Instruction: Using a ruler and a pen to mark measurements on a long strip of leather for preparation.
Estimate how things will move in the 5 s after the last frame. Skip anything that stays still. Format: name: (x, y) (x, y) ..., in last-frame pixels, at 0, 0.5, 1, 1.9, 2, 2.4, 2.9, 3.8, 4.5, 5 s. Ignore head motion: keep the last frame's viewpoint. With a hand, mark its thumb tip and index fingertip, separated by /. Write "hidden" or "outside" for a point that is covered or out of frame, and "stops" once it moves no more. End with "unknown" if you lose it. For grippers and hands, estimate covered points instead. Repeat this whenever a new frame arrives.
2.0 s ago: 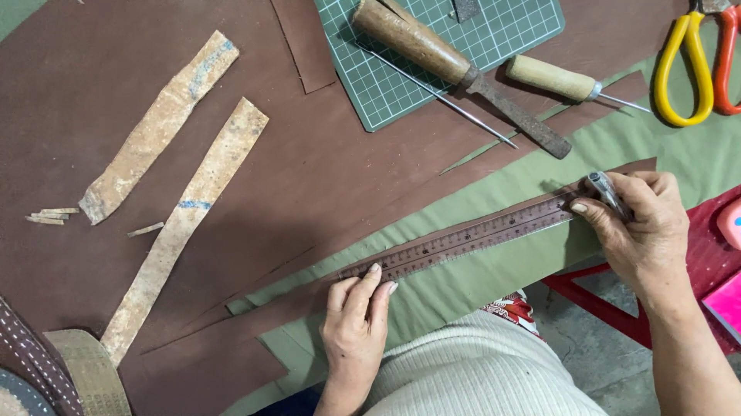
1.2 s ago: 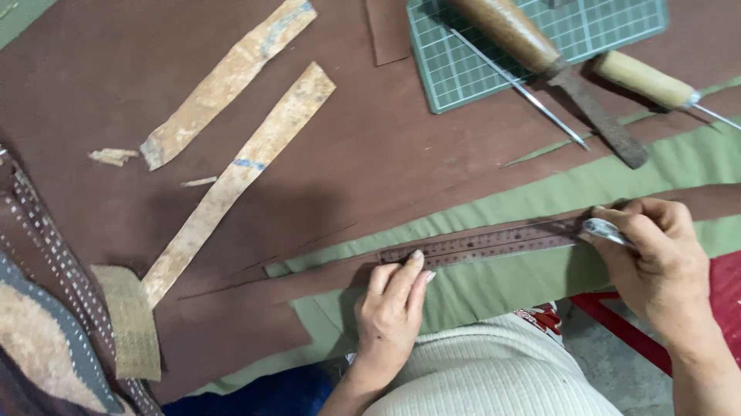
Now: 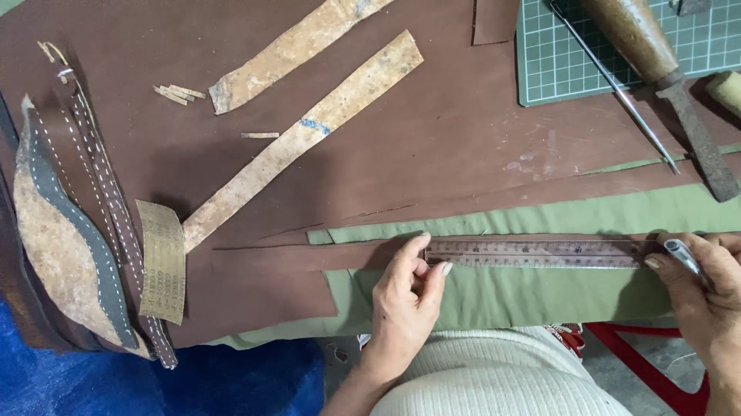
left hand: (443, 266)/(428, 239) (444, 265)/(424, 236) (446, 267)/(426, 237) (513, 294)/(514, 263) (515, 291)/(516, 262) (513, 300)/(515, 264) (509, 304)/(514, 263) (512, 319)/(514, 262) stops
right hand: (652, 255)/(648, 237) (654, 257)/(661, 237) (653, 256)/(655, 233) (651, 258)/(664, 235) (652, 257)/(659, 235) (652, 257)/(667, 233) (654, 257)/(665, 236) (650, 256)/(660, 235) (655, 258)/(670, 234) (655, 263)/(672, 235)

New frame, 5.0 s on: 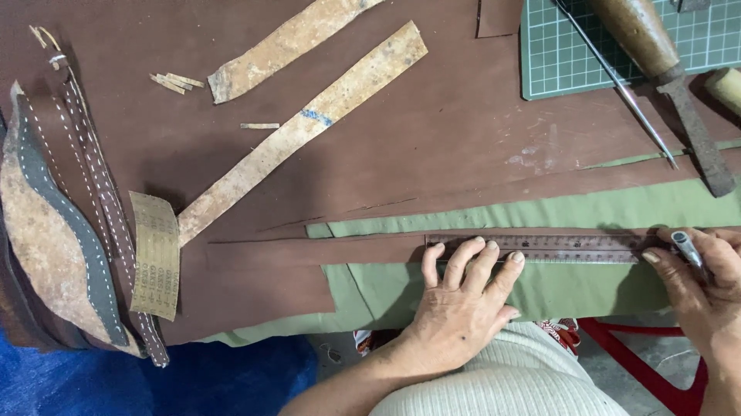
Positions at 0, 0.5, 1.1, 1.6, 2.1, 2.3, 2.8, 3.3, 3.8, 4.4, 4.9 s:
silver pen: (690, 253) (678, 258) (497, 270) (491, 268) (567, 263) (550, 265) (537, 268) (540, 268) (540, 268) (539, 267) (550, 262)
left hand: (517, 312)/(516, 259) (517, 311)/(517, 259) (519, 311)/(517, 283) (518, 305)/(504, 288) (517, 308)/(514, 260) (515, 309)/(512, 260) (452, 257)/(431, 230) (450, 258)/(434, 238) (451, 258)/(435, 240) (493, 295)/(480, 259) (491, 300)/(484, 255)
right hand: (654, 259)/(670, 231) (644, 261)/(657, 241) (485, 289)/(474, 230) (480, 285)/(473, 231) (557, 268)/(550, 235) (549, 276)/(541, 234) (557, 280)/(537, 238) (558, 275)/(537, 238) (549, 275)/(537, 237) (553, 273)/(535, 237) (537, 283)/(540, 236)

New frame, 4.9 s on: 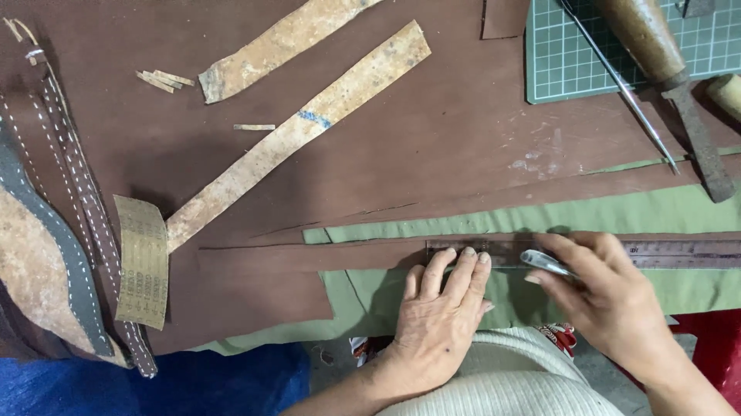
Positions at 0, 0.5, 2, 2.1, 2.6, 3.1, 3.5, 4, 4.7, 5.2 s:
silver pen: (551, 265) (547, 226) (526, 241) (533, 242) (512, 246) (559, 257) (620, 258) (681, 263) outside outside
right hand: (538, 286)/(541, 238) (523, 228)/(507, 228) (495, 245)/(494, 251) (501, 245)/(498, 235) (481, 252)/(482, 242) (523, 259)/(525, 253) (580, 255)/(580, 240) (637, 257)/(635, 247) (697, 258)/(700, 248) (739, 256)/(738, 246)

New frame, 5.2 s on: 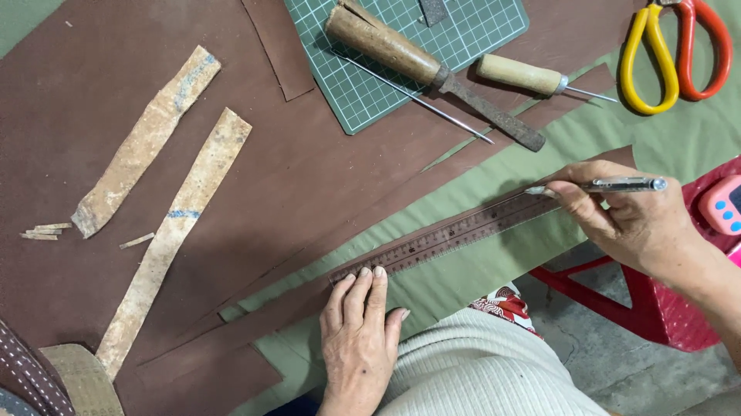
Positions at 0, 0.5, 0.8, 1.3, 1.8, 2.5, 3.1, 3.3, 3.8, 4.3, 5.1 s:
clear plastic ruler: (463, 231) (464, 230) (468, 228) (487, 220) (510, 213) (536, 205) (533, 203) (533, 201) (529, 199) (526, 201) (507, 213)
silver pen: (596, 186) (637, 172) (648, 169) (614, 181) (627, 194) (684, 188) (668, 189) (670, 186) (649, 193) (604, 200) (598, 199)
left hand: (407, 308)/(380, 272) (406, 308)/(380, 272) (405, 309)/(381, 272) (400, 283)/(384, 259) (428, 262)/(426, 243) (460, 253)/(466, 235) (455, 254)/(462, 234) (453, 254)/(460, 235) (451, 255)/(459, 233) (452, 252)/(459, 233) (542, 245)/(556, 195)
right hand: (556, 192)/(557, 183) (594, 174)/(588, 167) (603, 173)/(601, 164) (598, 196)/(608, 163) (605, 200)/(612, 168) (639, 195)/(639, 160) (627, 197)/(633, 160) (630, 196)/(632, 156) (617, 201)/(632, 159) (602, 212)/(615, 170) (602, 213)/(612, 170)

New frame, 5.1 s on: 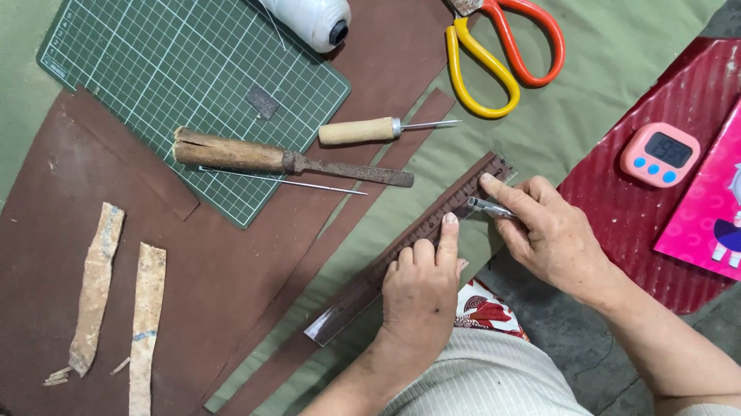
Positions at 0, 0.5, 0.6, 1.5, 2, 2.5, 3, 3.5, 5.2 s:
clear plastic ruler: (412, 247) (396, 251) (392, 250) (397, 244) (395, 247) (393, 251) (396, 251) (335, 354) hidden
silver pen: (491, 208) (526, 189) (503, 195) (527, 153) (555, 125) (534, 166) (556, 127) (497, 207) (430, 219)
long brown leather strip: (330, 314) (330, 314) (330, 314) (330, 314) (330, 314) (330, 314) (330, 314) (330, 314) (294, 356)
left hand: (463, 264)/(449, 217) (463, 268)/(448, 218) (463, 266)/(449, 218) (464, 267)/(449, 218) (463, 265)/(449, 218) (461, 265)/(449, 218) (463, 264)/(450, 219) (478, 303)/(473, 274) (391, 349)/(381, 326)
right hand: (504, 218)/(489, 179) (489, 200)/(483, 191) (468, 204)/(468, 199) (488, 163)/(495, 157) (512, 131)/(524, 153) (495, 173)/(496, 167) (514, 136)/(522, 138) (522, 211)/(490, 186) (429, 239)/(404, 219)

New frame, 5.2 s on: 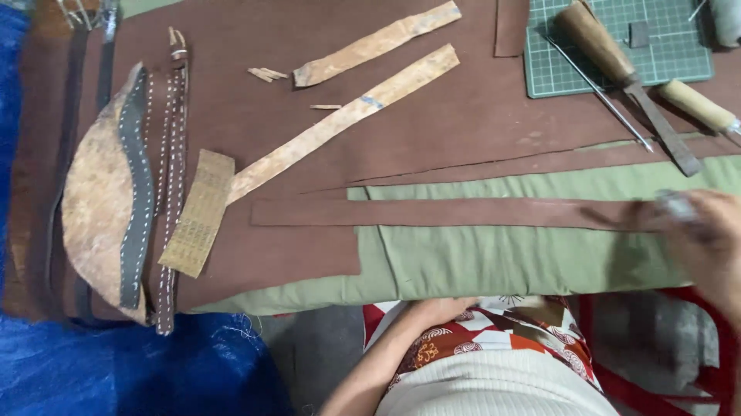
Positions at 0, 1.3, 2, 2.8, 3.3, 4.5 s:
silver pen: (678, 209) (518, 402) (533, 343) (559, 311) outside hidden
long brown leather strip: (469, 211) (437, 266) (419, 240) (473, 272) (631, 351) (570, 232)
left hand: (473, 303)/(468, 283) (413, 311)/(460, 309) (398, 204)/(383, 169) (519, 333)/(533, 302) outside/(499, 334) (332, 257)/(331, 250)
right hand: (645, 229)/(650, 195) (515, 401)/(503, 387) (497, 364)/(497, 374) (570, 283)/(534, 327) outside outside

